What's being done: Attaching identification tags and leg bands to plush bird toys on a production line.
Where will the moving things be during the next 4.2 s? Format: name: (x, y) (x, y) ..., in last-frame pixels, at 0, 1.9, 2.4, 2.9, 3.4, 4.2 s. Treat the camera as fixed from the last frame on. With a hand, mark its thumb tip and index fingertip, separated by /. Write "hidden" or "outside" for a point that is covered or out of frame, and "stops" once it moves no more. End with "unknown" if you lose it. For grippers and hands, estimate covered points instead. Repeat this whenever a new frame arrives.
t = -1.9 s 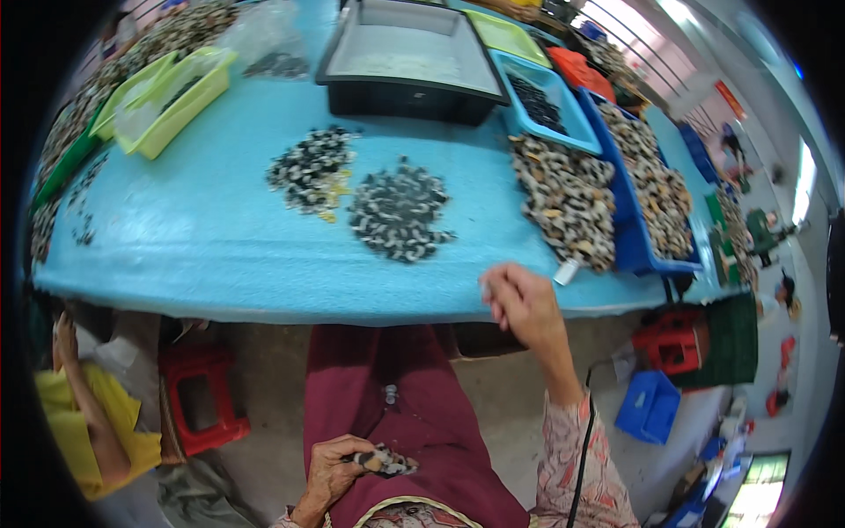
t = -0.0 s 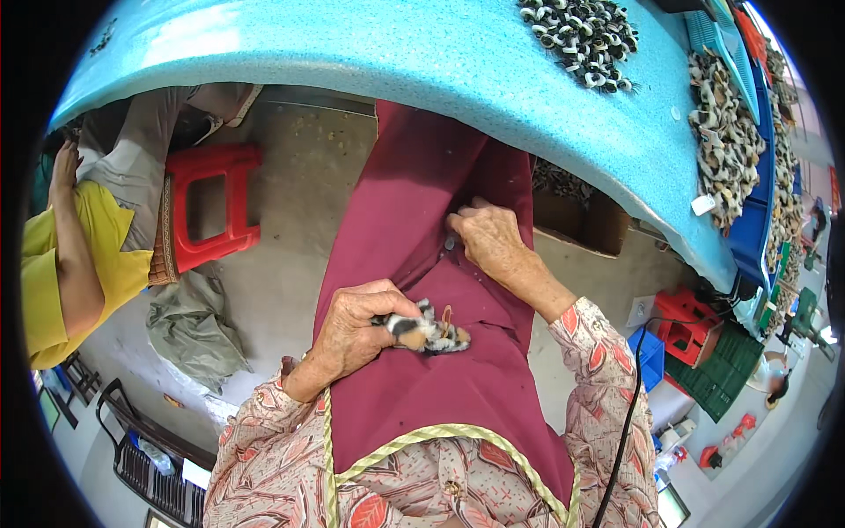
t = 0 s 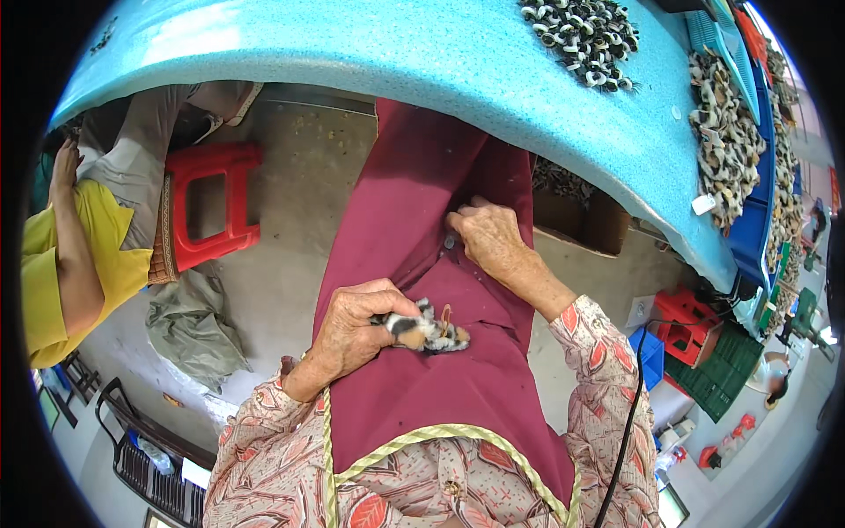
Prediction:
leopard-spotted plush toy: (425, 331) (425, 343) (410, 331) (410, 308) (417, 310) (439, 279)
left hand: (419, 338)/(418, 316) (400, 343)/(412, 326) (401, 321)/(398, 290) (408, 317)/(408, 289) (407, 318)/(409, 293) (449, 303)/(437, 292)
right hand: (469, 230)/(461, 223) (428, 316)/(417, 311) (424, 316)/(416, 310) (420, 332)/(423, 298) (422, 314)/(431, 301) (429, 294)/(427, 279)

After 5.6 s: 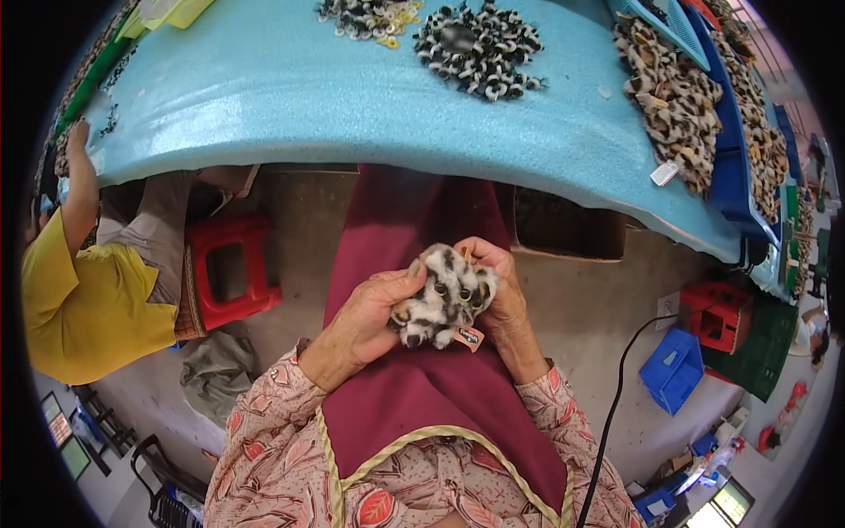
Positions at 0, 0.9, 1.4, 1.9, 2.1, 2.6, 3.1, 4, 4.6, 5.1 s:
leopard-spotted plush toy: (444, 297) (446, 301) (528, 272) hidden hidden hidden hidden hidden hidden hidden
leopard-spotted plush toy: hidden hidden hidden hidden hidden (663, 129) (675, 137) (578, 201) (464, 237) (446, 234)
left hand: (417, 261)/(444, 273) (412, 258)/(449, 266) (411, 276)/(425, 281) (418, 258)/(421, 266) (437, 259)/(438, 269) (398, 251)/(396, 264) (403, 260)/(407, 276) (549, 222)/(570, 192) (435, 228)/(443, 207) (393, 239)/(368, 180)
right hand: (456, 262)/(453, 258) (483, 267)/(458, 259) (568, 267)/(563, 251) (763, 112)/(760, 111) outside (666, 110)/(669, 93) (682, 128)/(675, 100) (620, 224)/(634, 192) (498, 272)/(498, 206) (477, 243)/(472, 209)

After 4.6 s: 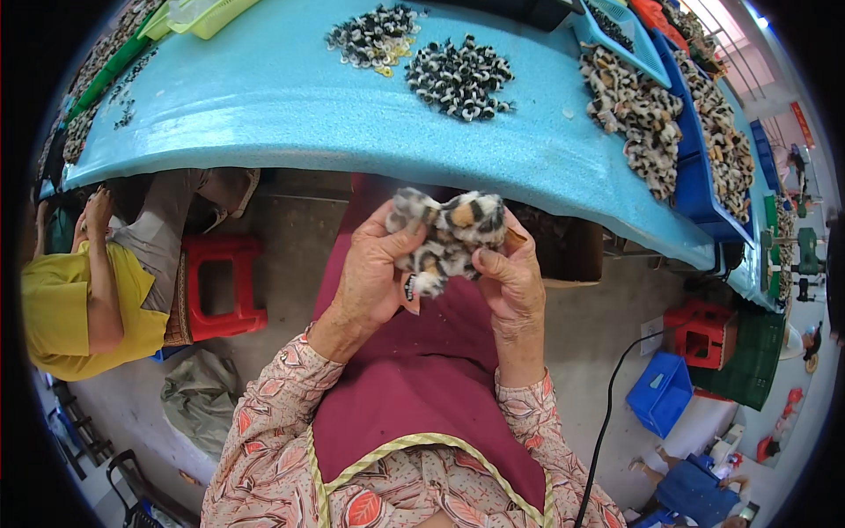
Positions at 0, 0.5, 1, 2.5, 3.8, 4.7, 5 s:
leopard-spotted plush toy: (446, 235) (430, 233) (403, 250) (396, 267) (406, 287) (403, 282) (390, 274)
left hand: (420, 221)/(427, 204) (384, 224)/(364, 182) (393, 239)/(404, 239) (376, 247)/(398, 252) (409, 285)/(409, 266) (380, 261)/(400, 252) (365, 255)/(391, 247)
right hand: (475, 256)/(475, 203) (458, 240)/(453, 214) (456, 220)/(448, 223) (405, 247)/(415, 250) (415, 244)/(415, 259) (444, 226)/(445, 214) (520, 115)/(513, 98)

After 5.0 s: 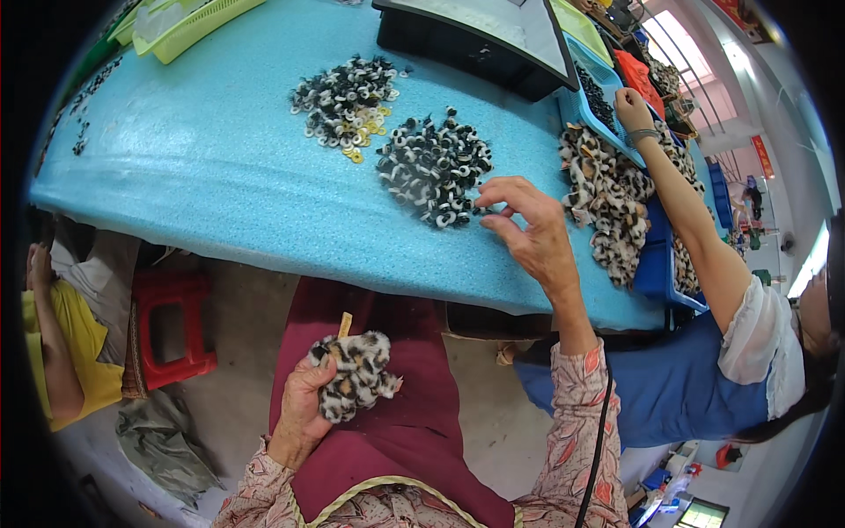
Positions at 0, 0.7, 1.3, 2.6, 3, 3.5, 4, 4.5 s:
leopard-spotted plush toy: (354, 372) (347, 369) (348, 380) (350, 371) (352, 375) (364, 392) (364, 419) (350, 456)
small black-and-white plastic toy eye: (477, 210) (497, 215) (393, 374) (376, 381) (372, 385) (366, 401) (360, 418) (353, 435)
left hand: (329, 357)/(352, 341) (325, 351)/(343, 338) (334, 354)/(353, 354) (348, 358)/(350, 356) (356, 367)/(356, 366) (360, 398)/(363, 375) (360, 421)/(362, 402) (352, 455)/(349, 436)
right hand: (494, 215)/(490, 198) (509, 214)/(495, 201) (391, 382)/(387, 365) (376, 385)/(380, 363) (378, 384)/(380, 361) (377, 388)/(380, 373) (382, 415)/(377, 410) (368, 448)/(370, 440)

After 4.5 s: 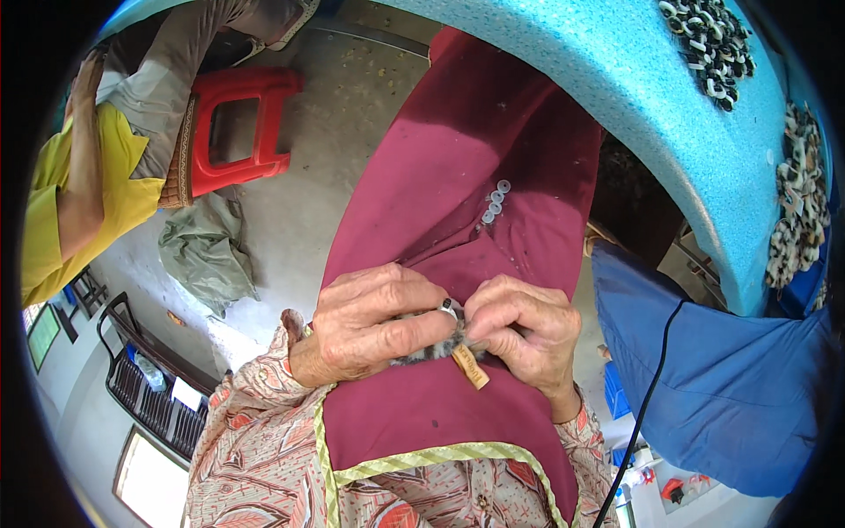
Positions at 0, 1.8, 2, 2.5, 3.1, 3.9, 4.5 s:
leopard-spotted plush toy: (436, 343) (441, 319) (439, 315) (460, 287) (477, 272) (474, 257) (449, 219)
small translucent plastic washer: (487, 218) (446, 284) (444, 281) hidden hidden hidden hidden
left hand: (439, 342)/(451, 317) (421, 308)/(439, 301) (421, 301)/(439, 294) (458, 280)/(466, 247) (480, 275)/(483, 253) (468, 260)/(471, 233) (450, 203)/(451, 185)
right hand: (465, 338)/(472, 327) (457, 288)/(448, 275) (457, 284)/(447, 273) (481, 264)/(476, 258) (483, 269)/(487, 246) (476, 258)/(485, 245) (441, 206)/(459, 192)

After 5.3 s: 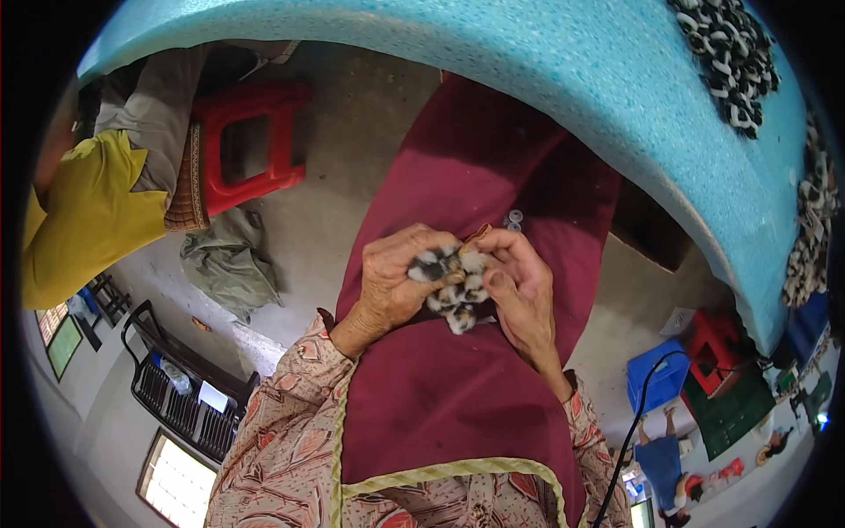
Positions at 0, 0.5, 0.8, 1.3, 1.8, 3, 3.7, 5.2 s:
leopard-spotted plush toy: (454, 282) (446, 278) (443, 283) (443, 283) (449, 281) (448, 354) (446, 375) (441, 377)
left hand: (464, 273)/(455, 244) (457, 264)/(443, 241) (460, 286)/(446, 252) (460, 287)/(441, 247) (465, 273)/(448, 245) (440, 345)/(456, 325) (421, 386)/(436, 384) (420, 385)/(415, 381)
right hand: (481, 278)/(480, 242) (454, 283)/(462, 242) (458, 273)/(465, 244) (456, 267)/(462, 244) (425, 290)/(461, 250) (474, 332)/(468, 311) (463, 368)/(461, 353) (460, 373)/(462, 364)

